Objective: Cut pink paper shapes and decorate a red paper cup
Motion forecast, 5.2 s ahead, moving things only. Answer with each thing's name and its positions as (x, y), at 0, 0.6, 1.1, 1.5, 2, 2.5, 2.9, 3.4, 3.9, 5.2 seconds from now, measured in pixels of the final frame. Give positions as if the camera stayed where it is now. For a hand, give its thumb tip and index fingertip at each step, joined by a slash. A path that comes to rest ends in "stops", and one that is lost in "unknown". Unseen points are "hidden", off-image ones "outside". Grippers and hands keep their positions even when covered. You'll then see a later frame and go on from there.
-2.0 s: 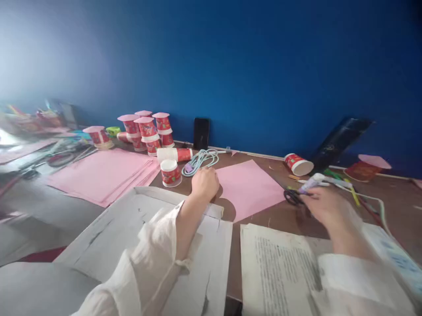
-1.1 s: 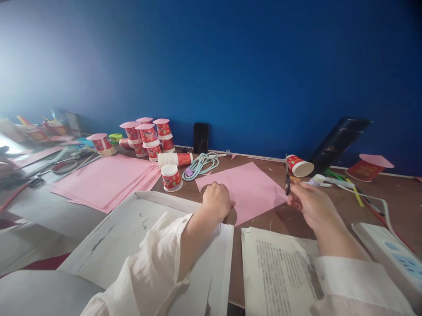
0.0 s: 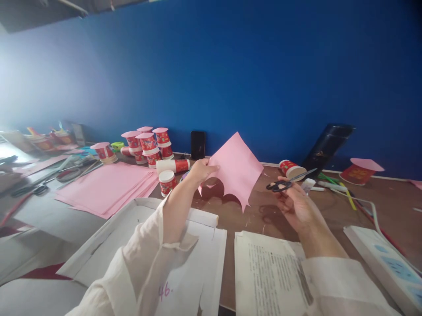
pink paper sheet with curved cutouts: (237, 168) (234, 158) (247, 170) (249, 189) (249, 187) (233, 165) stops
black-handled scissors: (288, 183) (267, 190) (276, 193) (278, 193) (273, 194) (247, 195) (246, 194) (245, 194) stops
left hand: (221, 167)/(217, 167) (226, 155)/(219, 152) (213, 164)/(206, 156) (239, 192)/(236, 214) (238, 179)/(243, 180) (220, 167)/(227, 165) (220, 168)/(228, 166) (223, 170)/(230, 168) stops
right hand: (279, 185)/(279, 177) (260, 187)/(260, 186) (262, 186)/(268, 184) (266, 185)/(271, 184) (263, 184)/(267, 181) (240, 195)/(238, 190) (236, 197)/(237, 190) (236, 197)/(236, 193) (235, 196)/(234, 196) (234, 194)/(234, 201)

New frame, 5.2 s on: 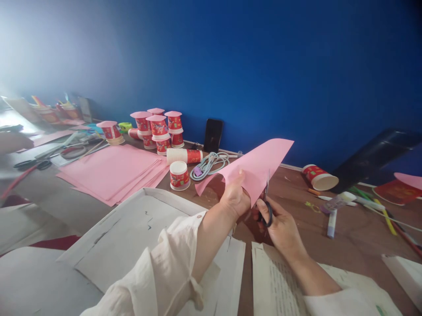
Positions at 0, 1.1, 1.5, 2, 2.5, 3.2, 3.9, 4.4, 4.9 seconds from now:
pink paper sheet with curved cutouts: (256, 168) (256, 167) (256, 166) (257, 167) (258, 168) (259, 171) (262, 174) stops
right hand: (258, 200)/(253, 206) (259, 204)/(256, 196) (260, 205)/(257, 195) (260, 205)/(257, 195) (260, 206)/(258, 197) stops

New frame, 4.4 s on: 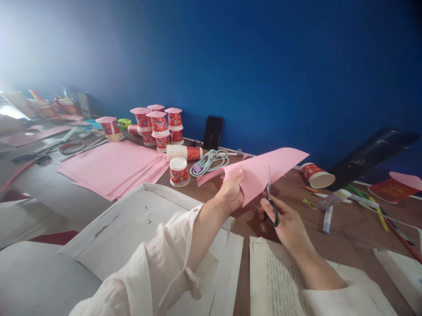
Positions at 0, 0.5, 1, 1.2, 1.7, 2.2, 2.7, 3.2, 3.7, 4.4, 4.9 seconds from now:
black-handled scissors: (270, 197) (270, 198) (270, 198) (270, 199) (270, 199) (271, 199) (271, 200) (272, 201) (274, 202) (276, 203) (277, 203)
right hand: (260, 198)/(257, 194) (261, 199)/(258, 194) (262, 200)/(258, 194) (262, 201)/(258, 194) (262, 201)/(258, 194) (263, 203)/(258, 196) (265, 204)/(259, 197) (266, 204)/(260, 198) (268, 204)/(262, 199) (270, 205)/(263, 199) (271, 207)/(263, 199)

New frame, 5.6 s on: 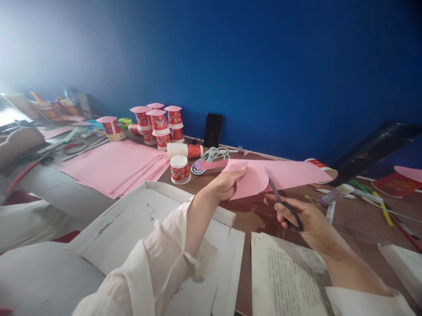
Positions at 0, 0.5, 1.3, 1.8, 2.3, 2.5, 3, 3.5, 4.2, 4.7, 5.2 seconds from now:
pink paper sheet with curved cutouts: (266, 174) (266, 175) (267, 177) (267, 179) (267, 180) (273, 176) (288, 176) (269, 180) (264, 181) (266, 182) (269, 183)
black-handled scissors: (280, 199) (281, 201) (283, 203) (286, 205) (286, 206) (277, 198) (274, 194) (260, 200) (259, 200) (262, 199) (265, 199)
left hand: (247, 167)/(252, 167) (248, 167)/(251, 167) (247, 168)/(251, 167) (249, 170)/(252, 169) (248, 170)/(253, 171) (246, 163)/(259, 177) (262, 172)/(261, 177) (246, 170)/(248, 184) (250, 176)/(248, 186) (254, 179)/(250, 187) (256, 178)/(255, 187)
right hand: (274, 204)/(265, 195) (275, 205)/(267, 198) (278, 209)/(269, 199) (280, 210)/(271, 203) (278, 211)/(270, 203) (271, 201)/(265, 196) (266, 195)/(261, 189) (251, 200)/(245, 194) (250, 201)/(244, 201) (252, 201)/(248, 204) (256, 198)/(255, 212)

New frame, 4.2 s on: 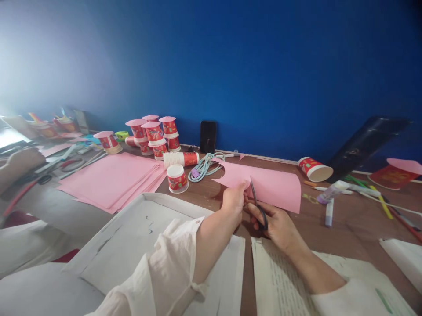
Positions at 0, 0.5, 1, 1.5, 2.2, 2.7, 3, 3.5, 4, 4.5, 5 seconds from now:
pink paper sheet with curved cutouts: (260, 184) (262, 185) (266, 186) stops
black-handled scissors: (256, 204) (260, 203) (262, 203) (263, 202) stops
right hand: (248, 205)/(243, 206) (250, 205)/(246, 209) (253, 202)/(254, 216) (253, 203)/(254, 214) (254, 203)/(257, 216) (254, 204)/(257, 217) (255, 203)/(251, 206) (256, 203)/(252, 206) (257, 204)/(253, 204) (257, 204)/(253, 206) (256, 204)/(254, 210)

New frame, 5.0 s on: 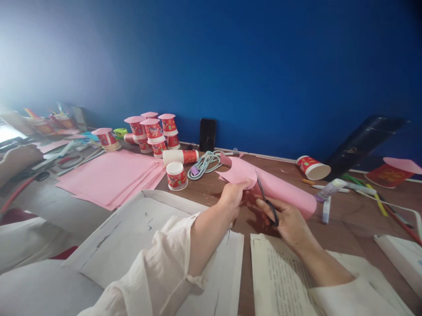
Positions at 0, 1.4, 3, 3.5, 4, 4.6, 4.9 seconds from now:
right hand: (255, 201)/(253, 207) (256, 201)/(258, 215) (256, 200)/(252, 203) (262, 197)/(259, 207) (261, 199)/(260, 206) (260, 203)/(259, 194) (255, 209)/(254, 201)

